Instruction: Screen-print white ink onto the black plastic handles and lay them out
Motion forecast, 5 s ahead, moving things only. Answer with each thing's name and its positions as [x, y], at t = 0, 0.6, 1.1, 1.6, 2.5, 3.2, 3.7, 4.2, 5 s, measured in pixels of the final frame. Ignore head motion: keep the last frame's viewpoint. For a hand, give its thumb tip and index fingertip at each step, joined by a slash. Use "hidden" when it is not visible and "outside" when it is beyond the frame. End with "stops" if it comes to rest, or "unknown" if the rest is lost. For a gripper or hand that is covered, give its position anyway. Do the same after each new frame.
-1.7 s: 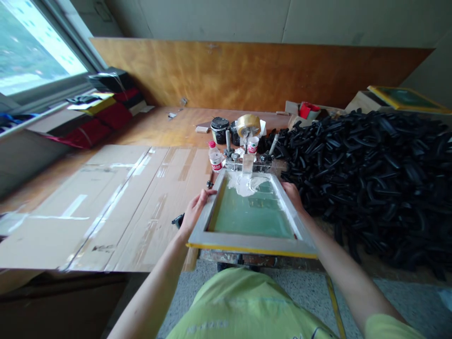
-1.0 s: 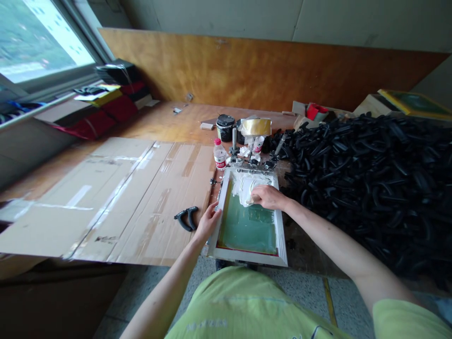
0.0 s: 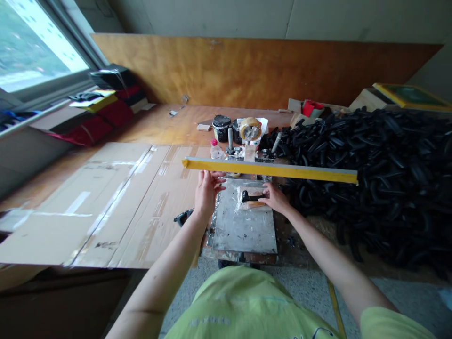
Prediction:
screen-printing frame with green mesh: [261, 171] [259, 170] [259, 170] [253, 206] [248, 216] [266, 175] [262, 173] [262, 173] [253, 207]
small beige squeegee: [249, 154] [249, 154] [249, 154] [249, 154] [246, 191] [252, 157] stops
black plastic handle: [254, 198] [175, 232] [174, 225] stops
black plastic handle: hidden [287, 195] [257, 198] hidden hidden [251, 197] [223, 220] [170, 234] [166, 233]
left hand: [213, 172]/[220, 173] [180, 228]/[185, 240] [191, 195]/[194, 202] [206, 189]/[217, 191] [220, 213]/[217, 206] [201, 166]/[215, 167] [219, 219]/[228, 227] [175, 234]/[174, 246] [207, 190]/[217, 191]
right hand: [263, 195]/[263, 188] [285, 206]/[280, 208] [260, 201]/[256, 198] unknown

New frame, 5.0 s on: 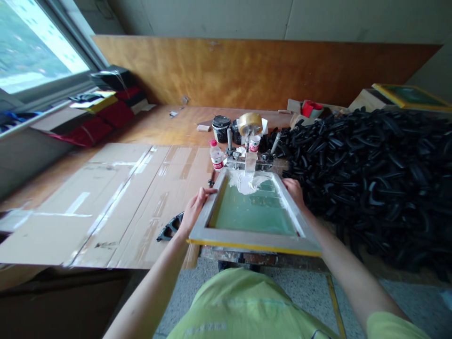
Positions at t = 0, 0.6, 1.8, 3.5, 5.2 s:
screen-printing frame with green mesh: [252, 207] [247, 216] [267, 171] [253, 206] [267, 168]
small beige squeegee: [251, 163] [244, 195] [248, 154] stops
black plastic handle: hidden hidden [252, 197] [158, 243] [158, 243]
left hand: [206, 190]/[216, 191] [218, 212]/[216, 205] [205, 167]/[215, 167] [203, 187]/[214, 188] [201, 163]/[213, 165]
right hand: [278, 185]/[272, 181] [253, 197]/[249, 199] [263, 194]/[262, 189] unknown

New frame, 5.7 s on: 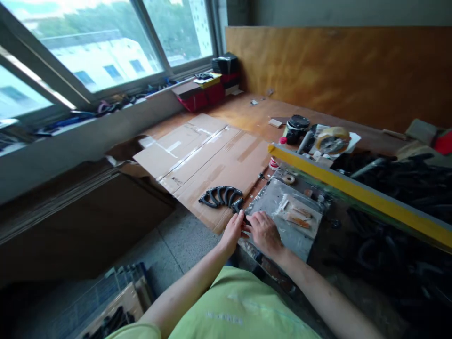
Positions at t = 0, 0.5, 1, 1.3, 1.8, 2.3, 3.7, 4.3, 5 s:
screen-printing frame with green mesh: [353, 191] [353, 191] [353, 191] [353, 191] [353, 191] [353, 191] [353, 191] [353, 191] [319, 193]
black plastic handle: [228, 196] [221, 191] [224, 187] [225, 186] [232, 149] [243, 134] stops
black plastic handle: [221, 196] [221, 196] [216, 185] [218, 183] [227, 146] [239, 131] stops
black plastic handle: [215, 198] [215, 198] [209, 184] [211, 181] [222, 143] [235, 129] stops
black plastic handle: [207, 202] [207, 202] [203, 184] [204, 182] [216, 143] [230, 128] stops
black plastic handle: [244, 218] [199, 211] [199, 189] [199, 188] [213, 147] [227, 132] stops
black plastic handle: hidden hidden hidden hidden hidden hidden [388, 299] [321, 228] [298, 213]
left hand: [241, 211]/[247, 220] [202, 207]/[207, 220] [207, 191]/[204, 188] [219, 197]/[214, 189] [228, 154]/[226, 151] [239, 136]/[238, 134] [222, 197]/[211, 183] [227, 192]/[219, 184] [269, 159]/[278, 163]
right hand: [248, 224]/[247, 219] [221, 202]/[224, 201] [218, 199]/[219, 194] [221, 196]/[219, 194] [229, 158]/[228, 154] [239, 145]/[240, 137] [377, 298]/[387, 305] [326, 237]/[323, 228] [327, 226]/[321, 213]

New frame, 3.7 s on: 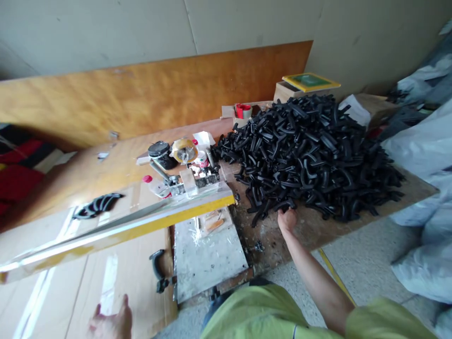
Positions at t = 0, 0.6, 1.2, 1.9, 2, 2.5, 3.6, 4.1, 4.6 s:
screen-printing frame with green mesh: [141, 226] [141, 226] [148, 226] [198, 248] [197, 248] [197, 249] [169, 210] [169, 210] [177, 253]
small beige squeegee: [189, 183] [189, 183] [189, 183] [189, 210] [189, 225] [179, 234] [119, 216] stops
black plastic handle: [285, 205] [228, 212] [209, 219] hidden hidden hidden [106, 291] [59, 331] [59, 331]
black plastic handle: hidden hidden hidden hidden hidden hidden [243, 201] [209, 222] hidden
left hand: [130, 296]/[97, 303] [131, 283]/[113, 288] [99, 233]/[130, 218] [172, 254]/[172, 244] [172, 255]/[172, 244] [169, 256]/[171, 245] [147, 267]/[158, 277] unknown
right hand: [282, 210]/[287, 208] [234, 215]/[229, 211] [228, 208]/[220, 204] [200, 210]/[198, 212] [205, 219]/[201, 223] [202, 225]/[196, 226] [245, 216]/[240, 215] [212, 225]/[207, 224] [229, 198]/[225, 200]

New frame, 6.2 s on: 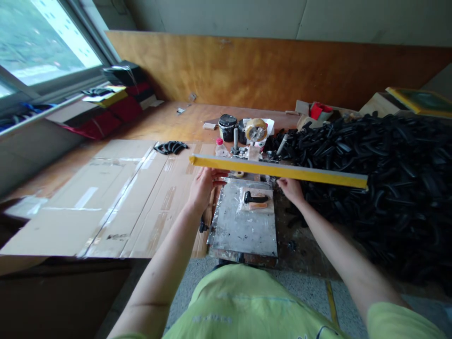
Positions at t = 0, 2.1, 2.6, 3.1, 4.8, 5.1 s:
screen-printing frame with green mesh: [272, 171] [253, 213] [267, 187] [258, 204] [253, 214] [269, 177]
left hand: [209, 164]/[219, 165] [215, 198]/[221, 198] [211, 168]/[220, 167] [210, 185]/[220, 188] [216, 197]/[220, 194] [211, 166]/[219, 165]
right hand: [278, 181]/[277, 180] [295, 175]/[290, 171] [248, 212]/[245, 198] [288, 195]/[284, 192] [269, 163]/[268, 155] [279, 182]/[278, 178]

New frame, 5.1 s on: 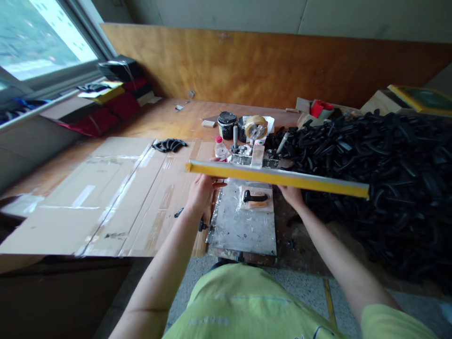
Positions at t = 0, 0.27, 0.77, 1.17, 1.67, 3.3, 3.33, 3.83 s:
screen-printing frame with green mesh: [270, 176] [268, 172] [268, 172] [268, 172] [256, 209] [271, 169] [272, 169] [262, 174]
black plastic handle: [255, 198] [248, 194] [175, 225] [176, 220] stops
black plastic handle: hidden hidden hidden [259, 197] hidden [255, 197] [256, 198] [193, 227]
left hand: [210, 165]/[218, 163] [235, 196]/[241, 200] [179, 221]/[184, 234] [196, 188]/[198, 193] [213, 198]/[219, 198] [209, 162]/[219, 161] [210, 164]/[220, 163] [193, 223]/[204, 228]
right hand: [279, 181]/[279, 176] [251, 206]/[249, 202] [290, 220]/[293, 222] [268, 201]/[263, 198] [287, 185]/[282, 179] [273, 187]/[273, 182] [269, 191]/[270, 185] [275, 202]/[268, 203]

